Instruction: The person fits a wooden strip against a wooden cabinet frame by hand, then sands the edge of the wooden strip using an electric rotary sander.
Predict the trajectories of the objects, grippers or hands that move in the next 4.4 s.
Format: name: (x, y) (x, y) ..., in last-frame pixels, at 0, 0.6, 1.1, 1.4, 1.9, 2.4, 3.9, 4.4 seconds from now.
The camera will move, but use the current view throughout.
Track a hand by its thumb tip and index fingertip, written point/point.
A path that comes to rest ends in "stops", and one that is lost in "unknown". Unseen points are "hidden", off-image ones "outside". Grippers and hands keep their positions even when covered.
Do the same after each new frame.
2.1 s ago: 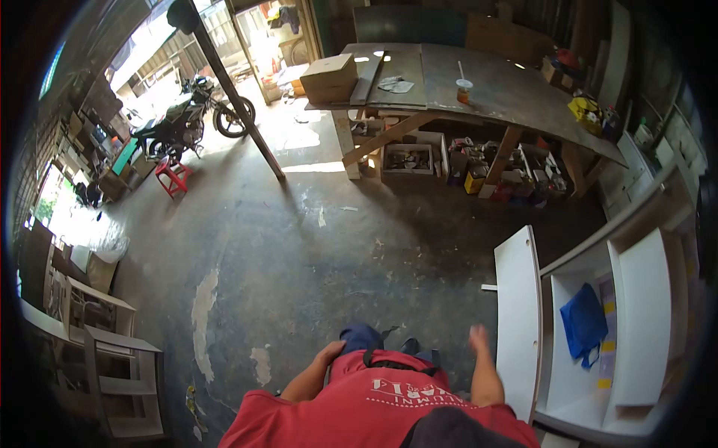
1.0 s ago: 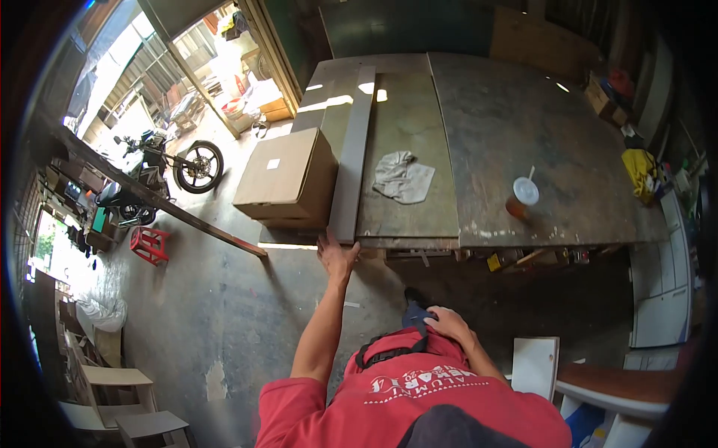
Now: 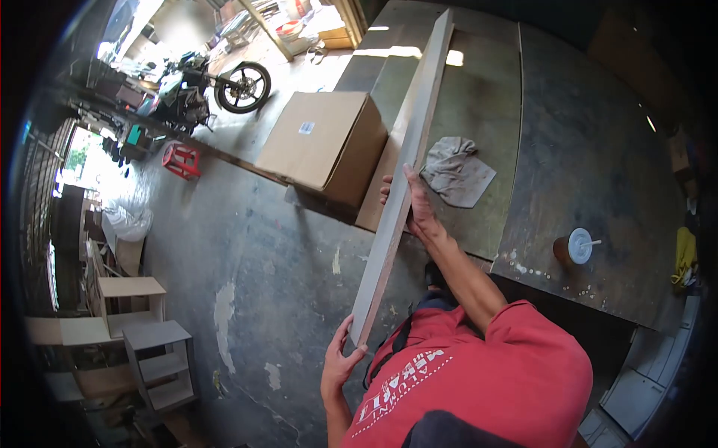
long grey laminated wooden strip: (404, 174) (240, 321) (219, 387) (203, 416) outside outside outside outside
left hand: (368, 349)/(353, 318) (307, 425)/(279, 419) outside outside outside outside outside outside
right hand: (406, 169)/(395, 174) (251, 388)/(247, 378) (222, 408)/(231, 421) (204, 427)/(216, 441) outside outside outside outside

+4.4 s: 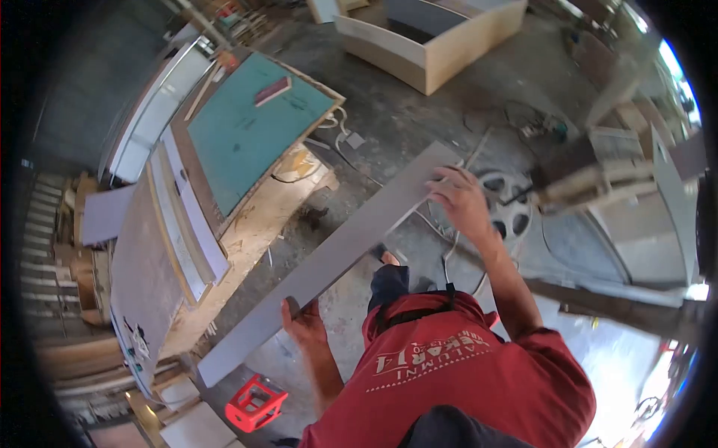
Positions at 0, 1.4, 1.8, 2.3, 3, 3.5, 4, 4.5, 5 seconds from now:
long grey laminated wooden strip: (334, 255) (283, 84) (272, 85) (304, 79) (364, 31) outside (363, 1) (367, 5) (360, 8)
reddish sanding block: (273, 91) (273, 91) (262, 94) (221, 99) hidden hidden hidden hidden hidden
left hand: (279, 301)/(286, 291) (291, 79)/(288, 85) (295, 65)/(291, 71) (307, 55)/(310, 61) (352, 22)/(357, 26) outside outside (352, 5)/(369, 3) (352, 6)/(365, 10)
right hand: (435, 200)/(432, 185) (310, 37)/(306, 38) (279, 87)/(264, 85) (232, 88)/(226, 90) (342, 15)/(342, 24) outside/(388, 1) (380, 4)/(382, 4) (377, 3)/(378, 9) (365, 7)/(369, 13)

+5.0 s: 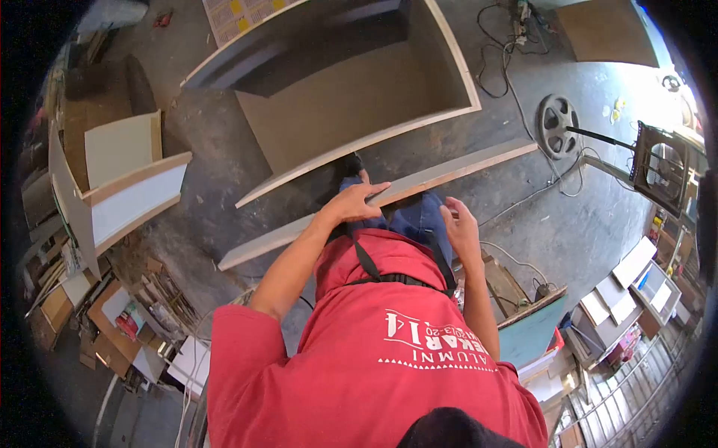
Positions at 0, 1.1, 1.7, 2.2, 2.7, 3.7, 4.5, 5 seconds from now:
long grey laminated wooden strip: (384, 196) (330, 135) (347, 147) (358, 141) (366, 140) (367, 137) (363, 138) (370, 135)
left hand: (374, 213)/(387, 182) (292, 148)/(290, 148) (315, 157)/(316, 155) (322, 159)/(321, 151) (323, 162)/(322, 151) (358, 151)/(357, 137) stops
right hand: (445, 206)/(448, 198) (363, 129)/(357, 115) (377, 126)/(380, 126) (370, 144)/(375, 133) (358, 151)/(362, 137) (374, 146)/(375, 130) (382, 142)/(387, 126) (383, 140)/(381, 125)

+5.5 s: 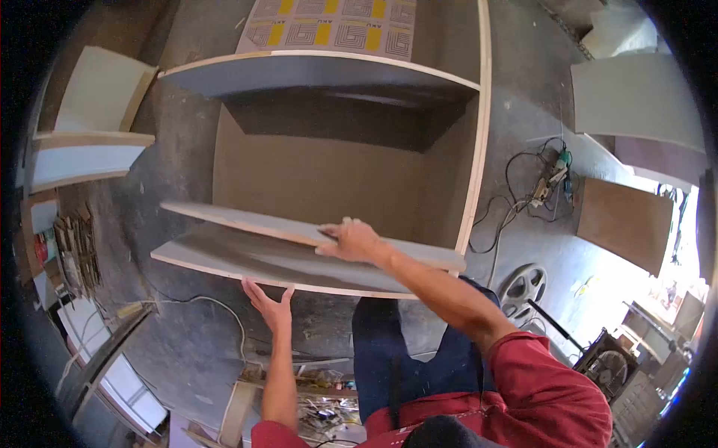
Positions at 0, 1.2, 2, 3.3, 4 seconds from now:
long grey laminated wooden strip: (314, 235) (352, 37) (347, 47) (246, 67) (426, 112)
left hand: (289, 289)/(247, 277) (334, 42)/(310, 49) (311, 28)/(271, 35) (240, 51)/(228, 58) (314, 130)/(309, 104)
right hand: (318, 253)/(323, 229) (349, 39)/(349, 40) (350, 46)/(351, 49) (397, 108)/(401, 73) (513, 124)/(505, 106)

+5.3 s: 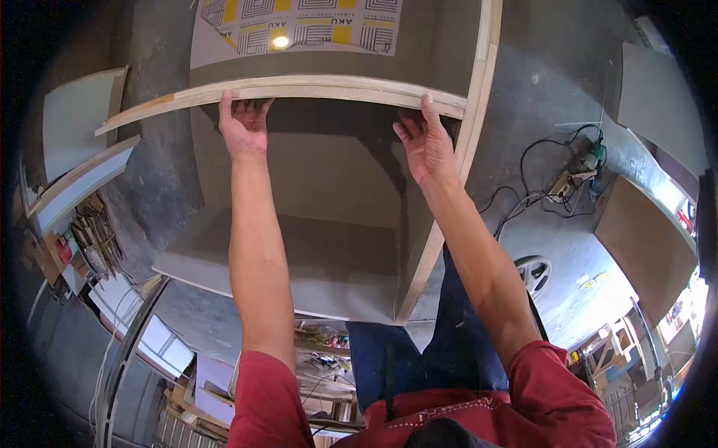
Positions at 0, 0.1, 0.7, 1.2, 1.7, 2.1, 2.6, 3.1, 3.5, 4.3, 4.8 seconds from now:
long grey laminated wooden strip: (303, 91) (306, 91) (309, 92) (312, 91) (277, 91) (263, 92) (268, 90) (290, 91) (298, 93) (293, 91) (263, 92)
left hand: (227, 91)/(234, 86) (232, 88)/(238, 83) (240, 84)/(234, 82) (237, 86)/(236, 82) (240, 85)/(233, 82) (240, 84)/(230, 81) (241, 86)/(234, 82) (238, 88)/(235, 84) (232, 89)/(233, 86) (233, 90)/(230, 88) (239, 86)/(223, 87)
right hand: (427, 99)/(416, 98) (428, 98)/(419, 97) (404, 133)/(408, 121) (452, 95)/(484, 88) (459, 91)/(482, 89) (461, 90)/(485, 93) (451, 100)/(490, 84) (436, 114)/(457, 88) (437, 117)/(460, 86) (442, 121)/(450, 85) (435, 106)/(448, 82)

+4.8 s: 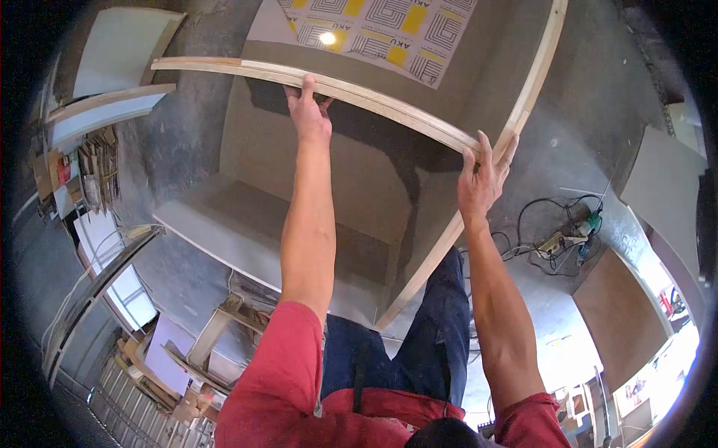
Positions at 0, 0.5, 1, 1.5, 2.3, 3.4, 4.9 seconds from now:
long grey laminated wooden strip: (331, 91) (329, 89) (326, 88) (315, 83) (323, 84) (330, 85) (315, 81)
left hand: (309, 77)/(291, 72) (308, 76)/(294, 71) (314, 74)/(291, 73) (325, 69)/(289, 75) stops

